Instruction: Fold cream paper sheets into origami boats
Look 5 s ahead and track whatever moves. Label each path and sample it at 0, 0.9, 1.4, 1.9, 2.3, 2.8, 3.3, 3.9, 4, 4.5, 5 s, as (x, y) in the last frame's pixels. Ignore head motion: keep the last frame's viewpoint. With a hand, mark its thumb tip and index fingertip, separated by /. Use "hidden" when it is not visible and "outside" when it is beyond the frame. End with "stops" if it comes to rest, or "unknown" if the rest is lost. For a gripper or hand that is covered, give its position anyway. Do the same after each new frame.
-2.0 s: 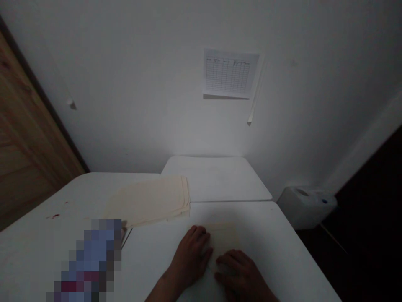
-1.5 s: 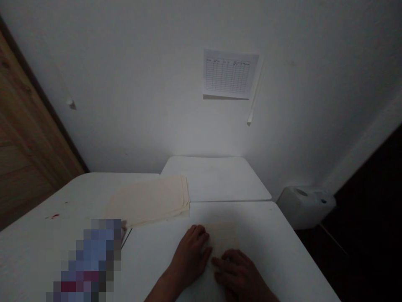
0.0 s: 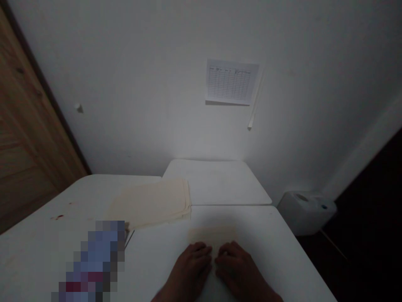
left hand: (208, 264)/(216, 264) (207, 265)/(211, 271) (207, 264)/(212, 268) (200, 261)/(208, 260) (192, 278)/(206, 272) (195, 278)/(207, 273) (192, 278)/(206, 272) (188, 280)/(205, 264) stops
right hand: (222, 271)/(216, 272) (221, 280)/(212, 242) (222, 286)/(213, 242) (215, 281)/(209, 238) (212, 280)/(207, 239) (212, 281)/(207, 239) (213, 279)/(206, 247) (213, 280)/(208, 244) (213, 280)/(208, 243) (210, 279)/(205, 241) (210, 281)/(206, 240)

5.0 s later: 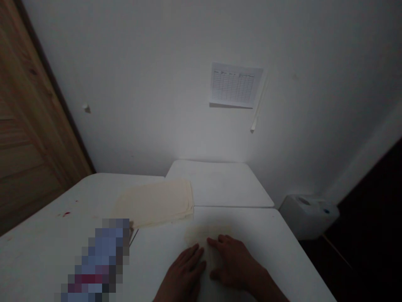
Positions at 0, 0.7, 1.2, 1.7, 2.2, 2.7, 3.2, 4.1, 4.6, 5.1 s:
left hand: (190, 281)/(207, 266) (197, 280)/(211, 276) (185, 267)/(198, 258) (177, 251)/(185, 242) (177, 256)/(188, 245) (190, 282)/(205, 269) (188, 277)/(204, 267) (199, 260)/(205, 260) (203, 262)/(212, 245) (207, 267)/(212, 244)
right hand: (213, 283)/(208, 241) (212, 282)/(209, 241) (213, 284)/(209, 241) (213, 284)/(209, 241) (213, 284)/(209, 241) (212, 283)/(209, 241) (213, 282)/(209, 240) (216, 281)/(213, 239) (233, 246)/(234, 230) (233, 241)/(232, 233)

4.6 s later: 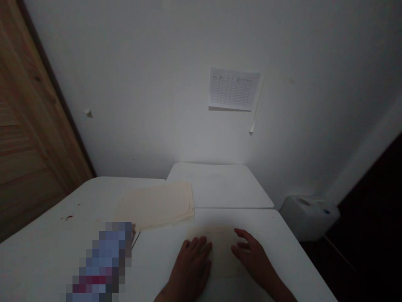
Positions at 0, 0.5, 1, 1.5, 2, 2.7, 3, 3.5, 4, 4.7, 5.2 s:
folded cream paper sheet: (217, 250) (218, 249) (217, 249) (217, 248) (215, 246) (211, 244) stops
left hand: (205, 263)/(213, 246) (208, 267)/(213, 245) (207, 266)/(213, 252) (209, 273)/(214, 256) (214, 271)/(211, 278) (209, 270)/(209, 273) (209, 275)/(213, 271) (210, 276)/(213, 280) (212, 271)/(213, 279) (211, 274)/(213, 273) (210, 271)/(213, 270)
right hand: (234, 247)/(234, 231) (234, 242)/(233, 233) (241, 254)/(236, 234) (237, 262)/(231, 270) (229, 250)/(225, 245) (219, 242)/(214, 234) (218, 242)/(213, 231) stops

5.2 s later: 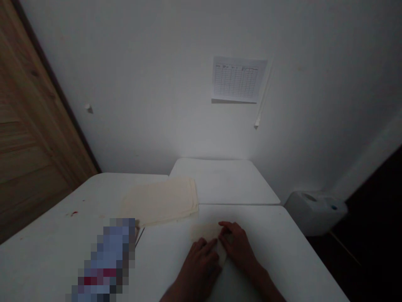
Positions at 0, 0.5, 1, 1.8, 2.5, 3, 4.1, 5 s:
left hand: (215, 268)/(218, 267) (215, 269)/(219, 267) (214, 268)/(218, 267) (213, 272)/(218, 265) (212, 274)/(219, 265) (212, 273)/(219, 266) (213, 267)/(219, 265) (213, 259)/(218, 266)
right hand: (223, 236)/(218, 225) (232, 258)/(223, 258) (231, 273)/(223, 270) (229, 276)/(219, 276) (236, 263)/(229, 257) (244, 242)/(239, 237) (244, 252)/(234, 237) (240, 238)/(239, 240)

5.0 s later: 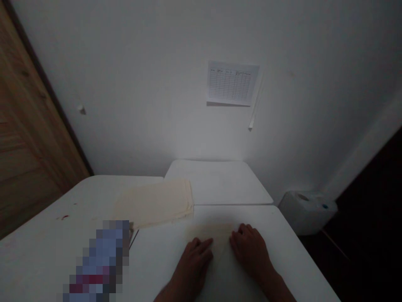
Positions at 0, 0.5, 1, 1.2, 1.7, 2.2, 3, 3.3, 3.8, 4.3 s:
left hand: (207, 259)/(212, 266) (199, 245)/(204, 249) (200, 242)/(204, 228) (199, 243)/(204, 227) (198, 243)/(203, 225) (199, 242)/(205, 226) (198, 242)/(204, 228) (197, 240)/(201, 243) (196, 247)/(204, 246) (200, 250)/(211, 245)
right hand: (235, 238)/(233, 240) (218, 243)/(212, 231) (215, 249)/(211, 222) (215, 250)/(211, 222) (215, 250)/(210, 223) (215, 248)/(209, 223) (215, 249)/(212, 227) (216, 244)/(214, 238) (215, 245)/(214, 244) (219, 245)/(215, 243)

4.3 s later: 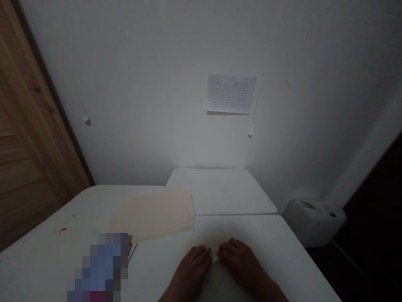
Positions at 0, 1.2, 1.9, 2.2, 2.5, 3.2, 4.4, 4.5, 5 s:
left hand: (202, 266)/(213, 261) (201, 270)/(213, 262) (201, 269)/(213, 260) (200, 271)/(213, 260) (198, 272)/(214, 256) (184, 277)/(190, 260) (192, 291)/(191, 264) (190, 289)/(189, 265) (195, 247)/(199, 239)
right hand: (222, 260)/(218, 258) (240, 266)/(229, 249) (229, 262)/(219, 254) (226, 266)/(212, 251) (225, 266)/(211, 249) (226, 266)/(212, 250) (240, 264)/(233, 248) (241, 263)/(233, 248) (236, 241)/(228, 238)

